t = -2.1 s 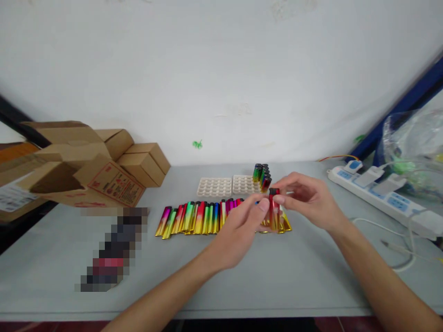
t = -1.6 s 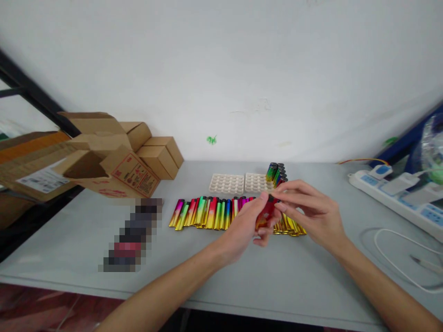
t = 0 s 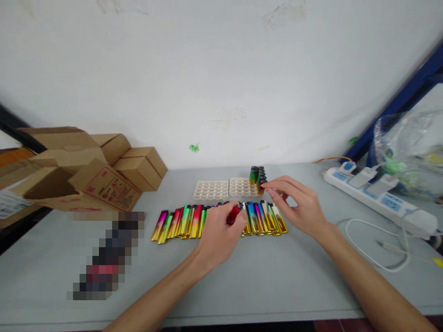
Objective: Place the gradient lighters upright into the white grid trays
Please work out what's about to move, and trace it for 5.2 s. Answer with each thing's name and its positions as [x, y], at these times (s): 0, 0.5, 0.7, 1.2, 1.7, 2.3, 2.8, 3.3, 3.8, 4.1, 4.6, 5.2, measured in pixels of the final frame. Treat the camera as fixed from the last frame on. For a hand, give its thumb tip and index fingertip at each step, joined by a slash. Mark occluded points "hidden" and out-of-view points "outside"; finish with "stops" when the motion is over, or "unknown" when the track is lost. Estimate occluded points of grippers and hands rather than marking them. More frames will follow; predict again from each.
red-gold gradient lighter: [233, 215] [239, 184] [247, 179] [255, 176] [254, 176] [254, 177] [254, 177] [254, 177] [254, 177] [254, 177] [254, 177] hidden
silver-gold gradient lighter: [280, 219] [280, 219] [280, 219] [280, 219] [280, 219] [285, 222] [262, 222] [236, 211] [230, 215] [230, 214] [238, 191] [256, 182]
left hand: [244, 208]/[237, 225] [246, 186]/[246, 187] [251, 178]/[250, 178] [258, 178]/[254, 175] [258, 182]/[249, 177] [239, 195]/[237, 198] [252, 206]/[258, 220] [249, 204]/[239, 228] [236, 200]/[230, 225] [237, 201]/[231, 225] [245, 181]/[248, 188] [260, 180]/[256, 176]
right hand: [271, 194]/[262, 189] [276, 185]/[267, 183] [278, 182]/[269, 180] [277, 183]/[270, 182] [272, 197]/[275, 199] [277, 210]/[278, 209] [265, 210]/[265, 201] [267, 195]/[263, 188] [268, 190]/[264, 188] [268, 189]/[265, 188] [273, 182]/[267, 183] [275, 181]/[268, 181]

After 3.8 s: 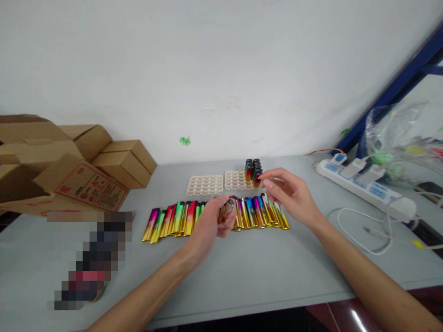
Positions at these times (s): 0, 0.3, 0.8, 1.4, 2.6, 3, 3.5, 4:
silver-gold gradient lighter: [226, 211] [226, 211] [233, 186] [252, 176] stops
silver-gold gradient lighter: [282, 216] [282, 216] [282, 216] [282, 216] [286, 217] [281, 220] [228, 196] [221, 205]
left hand: [232, 195]/[226, 222] [233, 196]/[227, 221] [241, 176]/[245, 183] [255, 174]/[251, 170] [248, 183]/[239, 183] [266, 205]/[271, 216] [241, 191]/[225, 213] [234, 200]/[221, 218]
right hand: [264, 184]/[260, 182] [265, 183]/[261, 182] [269, 176]/[263, 176] [271, 174]/[264, 175] [281, 203]/[280, 202] [277, 204]/[274, 200] [277, 169]/[267, 173] [273, 171]/[265, 172]

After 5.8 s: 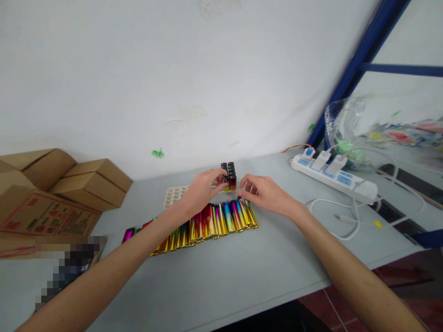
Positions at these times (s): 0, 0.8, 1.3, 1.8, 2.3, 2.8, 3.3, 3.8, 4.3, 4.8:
silver-gold gradient lighter: hidden [245, 209] [220, 211] [191, 218] [189, 218] [190, 186] [214, 169] [217, 172] stops
silver-gold gradient lighter: hidden hidden hidden hidden hidden [263, 215] [263, 215] [263, 215] [265, 214] [255, 208]
left hand: [227, 185]/[229, 179] [224, 184]/[220, 173] [224, 203]/[227, 217] [197, 199]/[190, 231] [194, 204]/[188, 230] [194, 174]/[206, 179] [220, 169]/[217, 168] [221, 174]/[219, 173] [208, 173]/[207, 162] [206, 202]/[215, 203]
right hand: [237, 193]/[240, 191] [235, 196]/[237, 188] [216, 223]/[220, 203] [231, 192]/[229, 184] [230, 195]/[227, 187] [235, 187]/[231, 181] [239, 183]/[236, 180] [246, 181]/[252, 189] [260, 205]/[260, 202] [251, 198]/[249, 198]

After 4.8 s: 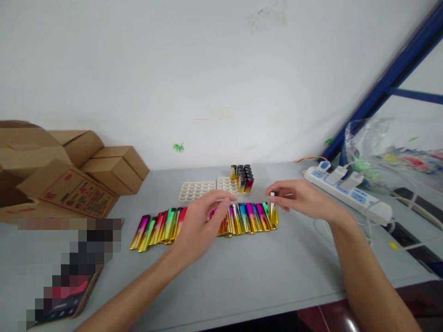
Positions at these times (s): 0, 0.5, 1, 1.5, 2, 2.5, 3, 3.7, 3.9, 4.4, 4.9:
silver-gold gradient lighter: [274, 210] [229, 219] [219, 207] [214, 208] [215, 208] [227, 177] [235, 175] stops
green-gold gradient lighter: [269, 216] [269, 216] [269, 216] [269, 216] [269, 216] [269, 216] [269, 216] [269, 216] [273, 219] [241, 221] [225, 218]
left hand: [229, 198]/[236, 200] [236, 201]/[240, 227] [225, 194]/[229, 211] [226, 205]/[211, 220] [228, 205]/[214, 220] [233, 175]/[231, 176] [236, 175]/[234, 171] [231, 179]/[226, 172] [226, 197]/[224, 196] [240, 200]/[249, 216] [238, 209]/[231, 218]
right hand: [268, 201]/[265, 201] [235, 221]/[235, 199] [255, 188]/[251, 186] [252, 192]/[248, 192] [250, 193]/[247, 192] [258, 185]/[254, 185] [259, 185]/[254, 186] [266, 205]/[266, 204] [268, 205]/[267, 206] [247, 214]/[240, 207] [250, 195]/[245, 193]

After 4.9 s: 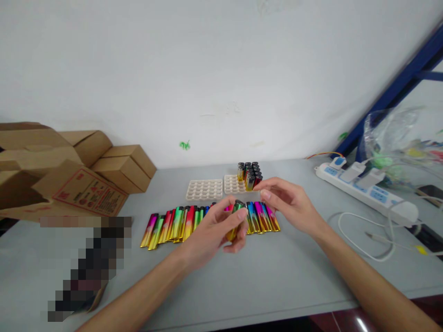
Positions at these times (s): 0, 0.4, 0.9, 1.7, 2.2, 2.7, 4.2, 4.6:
green-gold gradient lighter: [235, 219] [233, 213] [223, 213] [235, 177] [244, 173] [243, 172] [241, 177] [241, 177]
magenta-gold gradient lighter: [273, 218] [273, 218] [273, 218] [273, 218] [273, 218] [273, 218] [235, 214] [228, 214]
left hand: [248, 209]/[240, 218] [240, 200]/[240, 213] [235, 207]/[226, 224] [240, 179]/[239, 180] [245, 174]/[239, 169] [245, 177]/[236, 171] [252, 208]/[235, 231] [245, 207]/[227, 229]
right hand: [261, 194]/[255, 192] [258, 195]/[254, 196] [258, 195]/[254, 198] [267, 185]/[262, 188] [269, 183]/[263, 186] [262, 197]/[262, 198] [252, 218]/[250, 200] [259, 196]/[255, 191]

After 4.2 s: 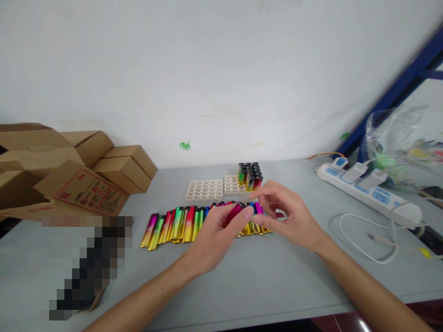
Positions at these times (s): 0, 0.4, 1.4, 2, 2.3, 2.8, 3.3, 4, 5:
magenta-gold gradient lighter: [235, 215] [228, 214] [236, 175] [244, 176] stops
blue-gold gradient lighter: hidden hidden hidden [267, 218] [267, 218] [268, 217] [278, 207] [236, 217] [231, 214]
left hand: [252, 209]/[235, 232] [244, 208]/[227, 230] [243, 176]/[242, 174] [246, 182]/[243, 175] [245, 184]/[239, 171] [243, 202]/[244, 197] [240, 204]/[243, 207] [240, 196]/[240, 230] [246, 208]/[235, 227]
right hand: [252, 219]/[250, 201] [259, 197]/[255, 192] [267, 188]/[261, 185] [265, 191]/[261, 190] [263, 204]/[263, 198] [265, 207]/[263, 204] [270, 200]/[267, 197] [265, 196]/[261, 190] [258, 196]/[254, 196]

